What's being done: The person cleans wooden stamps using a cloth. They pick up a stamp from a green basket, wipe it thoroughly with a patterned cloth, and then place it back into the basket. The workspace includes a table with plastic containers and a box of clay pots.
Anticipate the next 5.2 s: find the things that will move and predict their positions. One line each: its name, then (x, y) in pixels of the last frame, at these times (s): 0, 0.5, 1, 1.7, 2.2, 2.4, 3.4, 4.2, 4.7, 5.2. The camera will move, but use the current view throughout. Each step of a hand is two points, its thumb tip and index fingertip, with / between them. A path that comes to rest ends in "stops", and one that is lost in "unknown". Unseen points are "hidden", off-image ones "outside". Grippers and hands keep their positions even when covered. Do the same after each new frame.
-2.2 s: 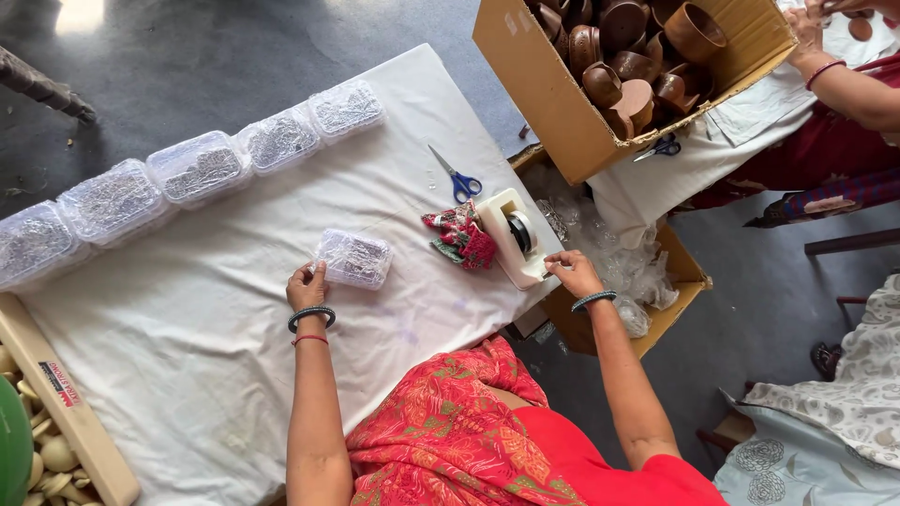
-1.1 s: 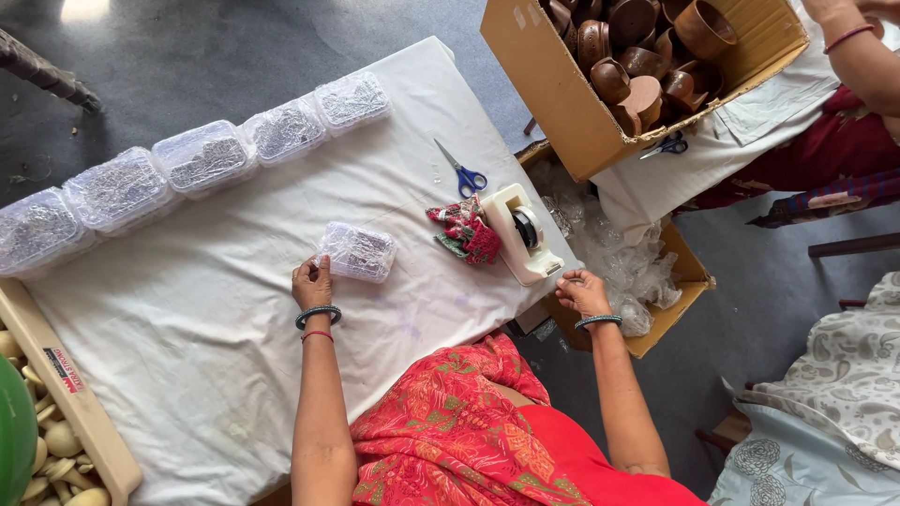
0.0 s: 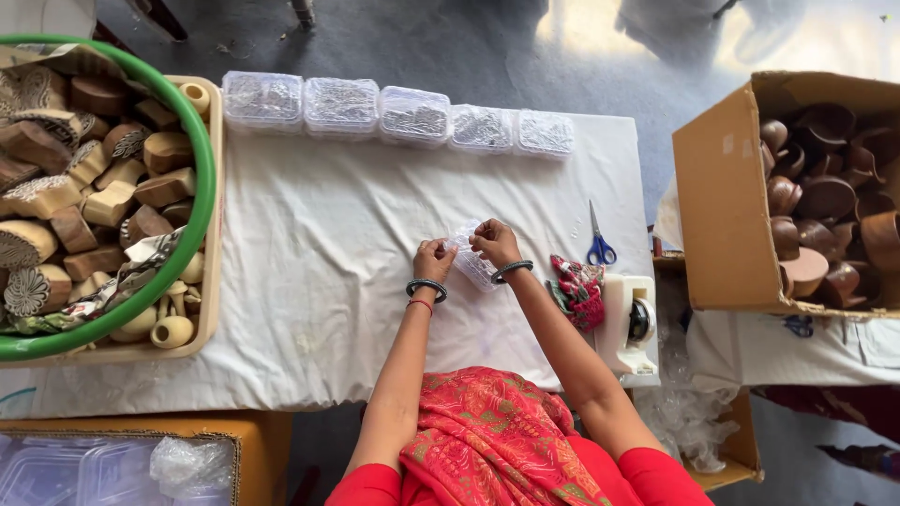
clear plastic lidded container: (478, 254) (468, 254) (473, 251) (478, 257) (474, 278) (472, 281) (478, 279) (479, 281) (587, 183) (610, 148)
left hand: (457, 247)/(447, 239) (459, 249)/(448, 241) (455, 249)/(446, 241) (435, 240)/(441, 237) (426, 246)/(438, 247) (428, 260)/(430, 257) (452, 272)/(443, 261) (453, 267)/(449, 254) (461, 286)/(443, 260) (458, 296)/(442, 267)
right hand: (469, 237)/(476, 234) (464, 243)/(473, 243) (461, 250)/(487, 253) (490, 273)/(503, 245) (495, 301)/(492, 283) (509, 298)/(516, 279) (507, 288)/(510, 274) (505, 285)/(501, 288) (611, 198)/(605, 206) (631, 158)/(625, 165)

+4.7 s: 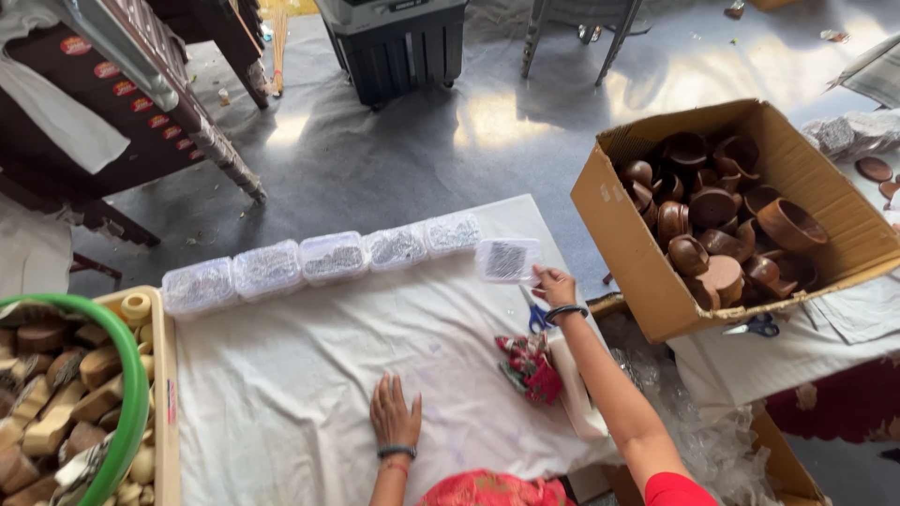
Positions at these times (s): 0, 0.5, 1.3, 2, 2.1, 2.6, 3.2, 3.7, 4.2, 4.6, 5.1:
clear plastic lidded container: (508, 260) (526, 218) (512, 212) (518, 210) (517, 209) (509, 218) stops
red and green patterned cloth: (529, 367) (529, 367) (529, 367) (529, 367) (529, 367) (529, 367) (529, 367) (508, 362) (502, 333) stops
left hand: (418, 394)/(395, 373) (423, 403)/(401, 379) (421, 403)/(400, 378) (421, 400)/(401, 379) (421, 402)/(401, 381) (418, 406)/(398, 381) (416, 382)/(396, 362) (391, 397)/(382, 388) (179, 459)/(184, 444) outside (1, 434)/outside
right hand: (535, 266)/(534, 274) (548, 222)/(547, 229) (491, 244)/(500, 204) (478, 259)/(464, 210) (482, 260)/(471, 206) (508, 252)/(499, 211) (492, 346)/(489, 316) (509, 364)/(505, 349) (490, 354)/(495, 336) stops

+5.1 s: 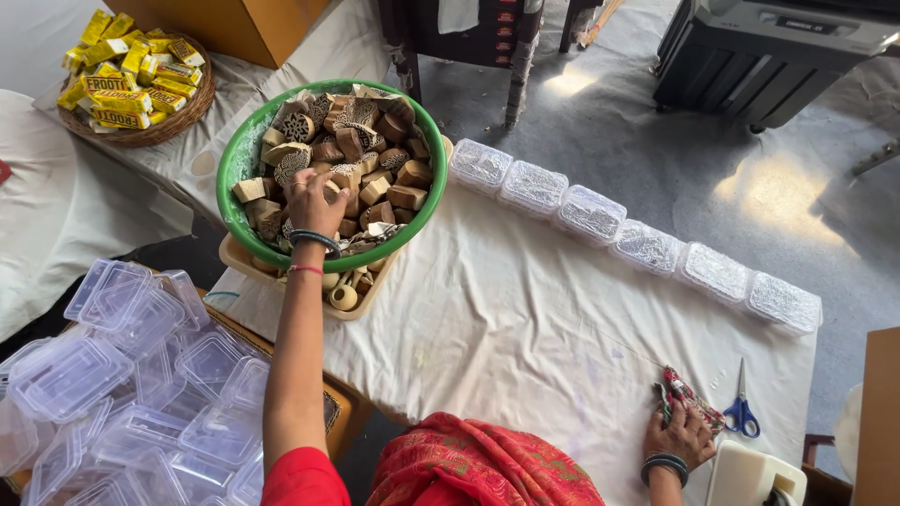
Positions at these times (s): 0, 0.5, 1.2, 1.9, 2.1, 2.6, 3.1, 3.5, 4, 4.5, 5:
red and green patterned cloth: (683, 398) (684, 398) (681, 400) (672, 368) (677, 356) (660, 366) (657, 382) (661, 364) (665, 366) (670, 397) (639, 365)
carved wooden stamp: (408, 198) (413, 200) (397, 178) (594, 340) (595, 340) (581, 337) (588, 338) (589, 346) (589, 352) (600, 363) (605, 373)
left hand: (344, 191)/(326, 175) (413, 212)/(417, 177) (369, 154)/(399, 147) (587, 311)/(612, 315) (595, 321)/(617, 327) (569, 317)/(595, 317) (570, 315)/(597, 317) (584, 320)/(605, 328) (585, 318)/(603, 323) (590, 327)/(608, 336) (610, 340)/(596, 355)
right hand: (661, 408)/(677, 404) (663, 413)/(681, 408) (659, 414)/(679, 408) (615, 365)/(628, 357) (618, 337)/(630, 334) (596, 364)/(606, 352) (588, 381)/(598, 368) (613, 359)/(625, 349) (619, 351)/(632, 339) (633, 373)/(640, 360) (609, 342)/(607, 337)

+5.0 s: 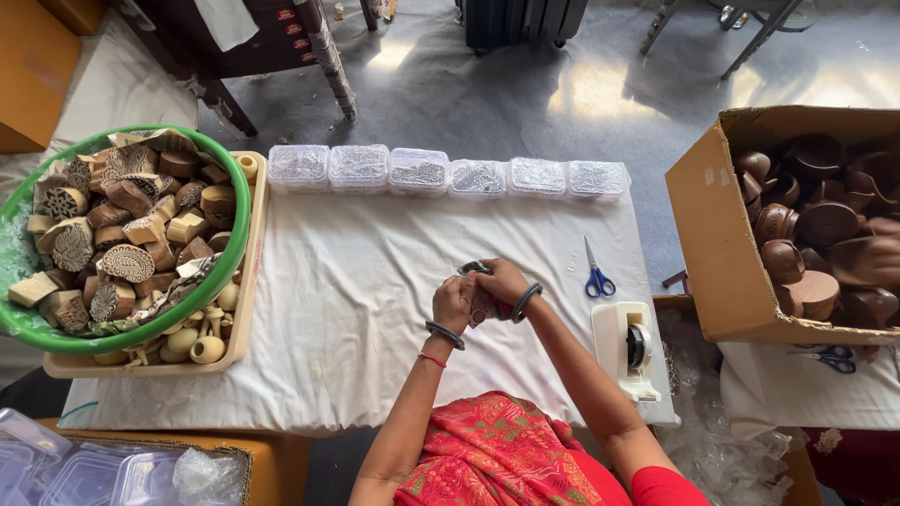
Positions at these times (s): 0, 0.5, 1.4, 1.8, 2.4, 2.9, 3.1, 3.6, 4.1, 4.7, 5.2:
red and green patterned cloth: (482, 280) (489, 288) (509, 257) (513, 274) (498, 263) (502, 285) (495, 293) (500, 278) (514, 285) (499, 255) (510, 263)
carved wooden stamp: (478, 301) (468, 290) (487, 277) (488, 279) (493, 292) (482, 279) (475, 295) (472, 278) (476, 283) (478, 271) (488, 281)
left hand: (469, 270)/(469, 289) (440, 273)/(457, 285) (480, 283)/(487, 284) (471, 281)/(480, 278) (480, 285)/(488, 284) (469, 278)/(468, 271) (469, 270)/(469, 257) (460, 278)/(460, 278) (466, 285)/(462, 285) (479, 279)/(481, 281) (486, 287)/(484, 278)
right hand: (476, 273)/(476, 269) (480, 285)/(479, 281) (511, 245)/(508, 245) (509, 270)/(508, 263) (497, 257)/(493, 257) (484, 283)/(486, 276) (479, 292)/(480, 296) (496, 274)/(492, 273) (503, 279)/(508, 272) (495, 261)/(496, 255) (505, 249)/(501, 252)

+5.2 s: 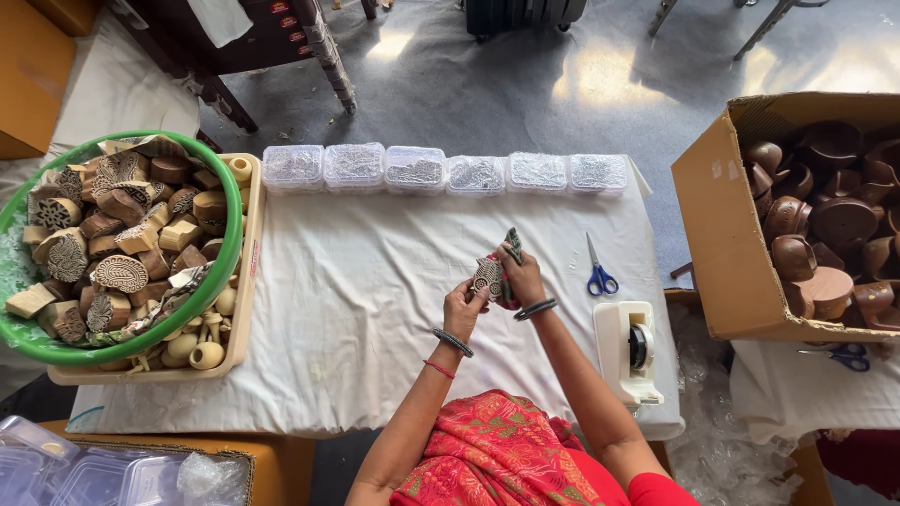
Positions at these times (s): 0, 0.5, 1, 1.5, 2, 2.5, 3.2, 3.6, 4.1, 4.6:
red and green patterned cloth: (509, 260) (470, 277) (472, 293) (512, 282) (508, 267) (488, 265) (520, 259) (509, 274) (513, 244) (522, 262)
carved wooden stamp: (487, 278) (458, 289) (452, 274) (489, 292) (482, 277) (465, 276) (495, 282) (482, 275) (490, 267) (492, 265)
left hand: (484, 285)/(483, 275) (470, 292)/(460, 283) (455, 283)/(449, 276) (464, 269)/(460, 262) (477, 280)/(471, 273) (471, 280)/(466, 266) (493, 296)/(493, 287) (481, 285)/(473, 274) (483, 248)/(490, 256) (492, 271)/(486, 262)
right hand: (503, 246)/(500, 249) (476, 311)/(465, 286) (478, 321)/(468, 300) (506, 274)/(500, 272) (501, 274)/(504, 271) (481, 293)/(480, 271) (509, 252)/(513, 255) (491, 286)/(502, 273) (498, 248)/(503, 252) (508, 260)/(514, 261)

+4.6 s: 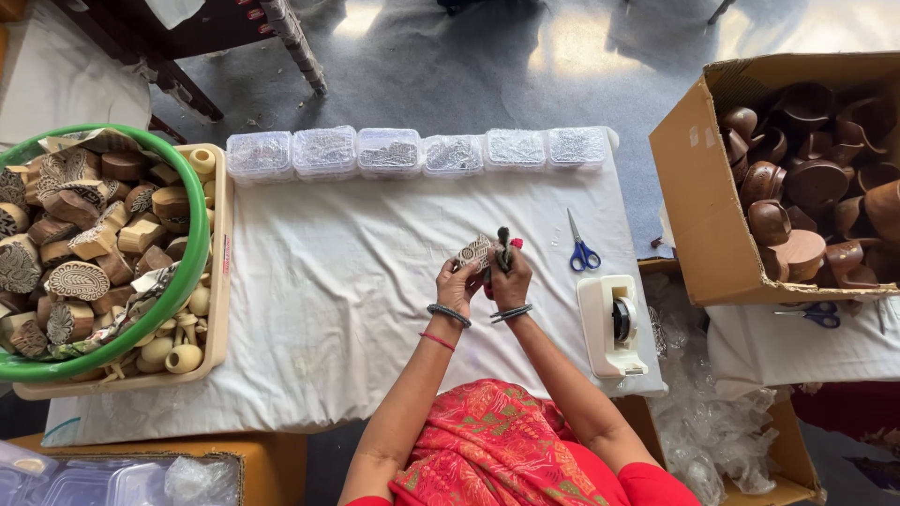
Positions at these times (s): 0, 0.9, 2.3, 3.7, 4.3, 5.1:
red and green patterned cloth: (505, 252) (479, 253) (501, 266) (491, 271) (500, 263) (486, 275)
carved wooden stamp: (474, 256) (465, 262) (482, 271) (464, 266) (476, 273) (460, 273)
left hand: (474, 262)/(469, 253) (462, 262)/(460, 245) (469, 264)/(479, 257) (448, 261)/(462, 265) (465, 261)/(477, 273) (444, 262)/(451, 265)
right hand: (490, 251)/(496, 251) (470, 279)/(465, 255) (497, 240)/(484, 244) (472, 279)/(485, 254) (483, 266)/(490, 257) (469, 281)/(482, 266)

